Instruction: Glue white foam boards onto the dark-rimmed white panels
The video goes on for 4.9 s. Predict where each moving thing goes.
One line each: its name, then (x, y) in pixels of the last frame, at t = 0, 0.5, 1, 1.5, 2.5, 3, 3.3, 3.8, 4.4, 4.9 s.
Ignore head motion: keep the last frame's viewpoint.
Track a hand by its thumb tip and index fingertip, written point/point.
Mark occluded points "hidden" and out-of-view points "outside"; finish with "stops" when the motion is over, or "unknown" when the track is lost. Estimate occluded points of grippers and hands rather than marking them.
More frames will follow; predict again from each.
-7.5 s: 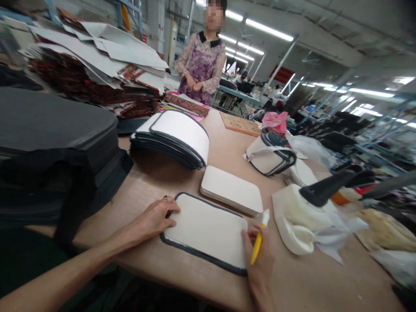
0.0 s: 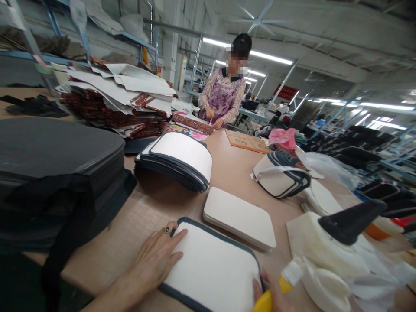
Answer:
yellow-handled glue brush: hidden (313, 261) (243, 185) (271, 198) (286, 206) (292, 218) (355, 268) outside hidden hidden
dark-rimmed white panel: (211, 270) (213, 249) stops
left hand: (175, 251)/(186, 230) (194, 247)/(211, 245) (205, 235)/(221, 220) (206, 236)/(220, 219) (209, 233)/(217, 218) (213, 227)/(218, 221) (223, 213)/(229, 213) outside outside unknown

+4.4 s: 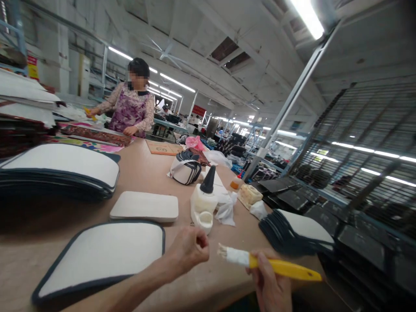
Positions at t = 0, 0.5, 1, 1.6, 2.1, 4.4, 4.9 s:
yellow-handled glue brush: (268, 264) outside outside outside outside (224, 224) (225, 225)
left hand: (204, 249)/(205, 252) (293, 306)/(297, 309) (271, 293)/(277, 301) (286, 310)/(290, 302) (281, 308)/outside unknown
right hand: (266, 255)/(258, 259) outside outside outside outside (216, 218)/(217, 229) (213, 223)/(215, 226)

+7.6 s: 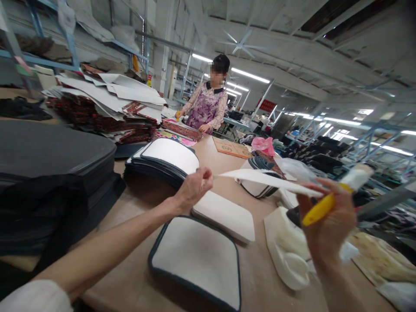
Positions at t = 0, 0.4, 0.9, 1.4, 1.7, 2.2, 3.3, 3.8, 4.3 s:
yellow-handled glue brush: (335, 198) (296, 257) (257, 278) (255, 276) (254, 275) (256, 276) hidden hidden (214, 194)
white foam board: (270, 181) (226, 256) (200, 263) (193, 263) (198, 257) (201, 255) (191, 244) (191, 244) hidden
left hand: (208, 179)/(211, 178) (183, 229)/(187, 189) (165, 245)/(177, 233) (163, 251)/(179, 242) (166, 246)/(180, 236) (167, 243)/(179, 236) (186, 261)/(199, 233) (164, 165)/(169, 157) (161, 141)/(158, 138)
right hand: (296, 193)/(311, 181) (273, 245)/(283, 231) (238, 266)/(250, 257) unknown

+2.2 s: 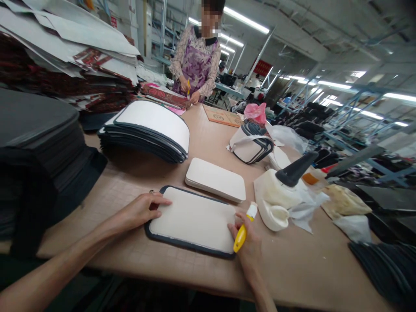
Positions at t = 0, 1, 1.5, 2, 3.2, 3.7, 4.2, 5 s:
yellow-handled glue brush: (244, 228) hidden hidden (205, 163) (247, 219) (228, 213) (264, 215) (341, 219)
dark-rimmed white panel: (155, 122) (155, 122) (155, 122) (151, 127) (196, 217) (188, 218) (192, 214) (192, 214)
white foam board: (194, 219) (184, 212) (184, 212) hidden hidden hidden hidden hidden
left hand: (159, 214)/(171, 206) (181, 225)/(192, 201) (141, 132)/(146, 123) (136, 106)/(131, 101) (164, 204)/(170, 178) (181, 235)/(198, 217) (186, 212)/(191, 211) (183, 198)/(198, 183)

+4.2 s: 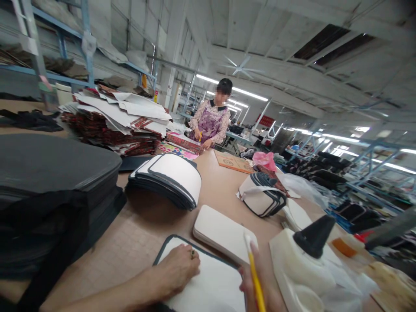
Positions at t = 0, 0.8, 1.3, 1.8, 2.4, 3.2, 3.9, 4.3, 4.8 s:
yellow-handled glue brush: (288, 299) outside outside outside (334, 278) (272, 227) (274, 237) (246, 255) (246, 267)
left hand: (193, 275)/(198, 274) (191, 253)/(209, 236) (192, 253)/(209, 238) (190, 253)/(208, 238) (187, 265)/(206, 237) (186, 265)/(206, 235) (189, 265)/(205, 254) (167, 301)/(186, 300) (161, 303)/(173, 309)

